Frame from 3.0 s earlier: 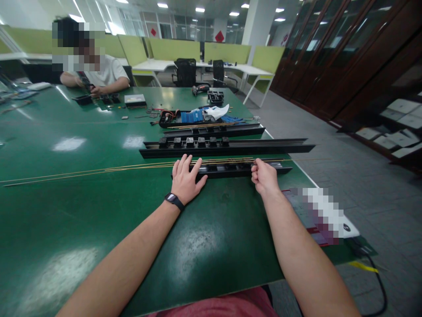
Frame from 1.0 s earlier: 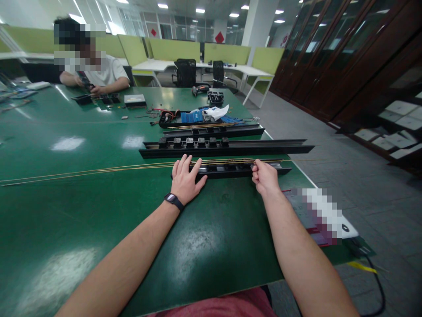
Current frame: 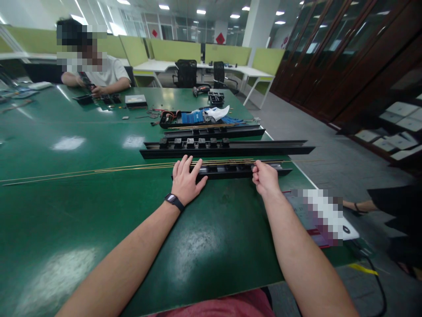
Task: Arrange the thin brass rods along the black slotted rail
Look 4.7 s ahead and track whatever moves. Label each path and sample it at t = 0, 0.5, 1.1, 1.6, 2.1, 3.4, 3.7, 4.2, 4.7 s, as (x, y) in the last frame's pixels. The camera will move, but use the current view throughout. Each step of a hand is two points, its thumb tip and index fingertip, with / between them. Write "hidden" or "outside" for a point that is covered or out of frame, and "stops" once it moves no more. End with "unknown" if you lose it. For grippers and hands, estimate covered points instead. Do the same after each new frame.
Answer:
right hand: (255, 159)/(258, 165) (254, 159)/(256, 165) (253, 162)/(254, 165) (254, 163)/(254, 166) (254, 165)/(255, 168) (257, 168)/(259, 172) stops

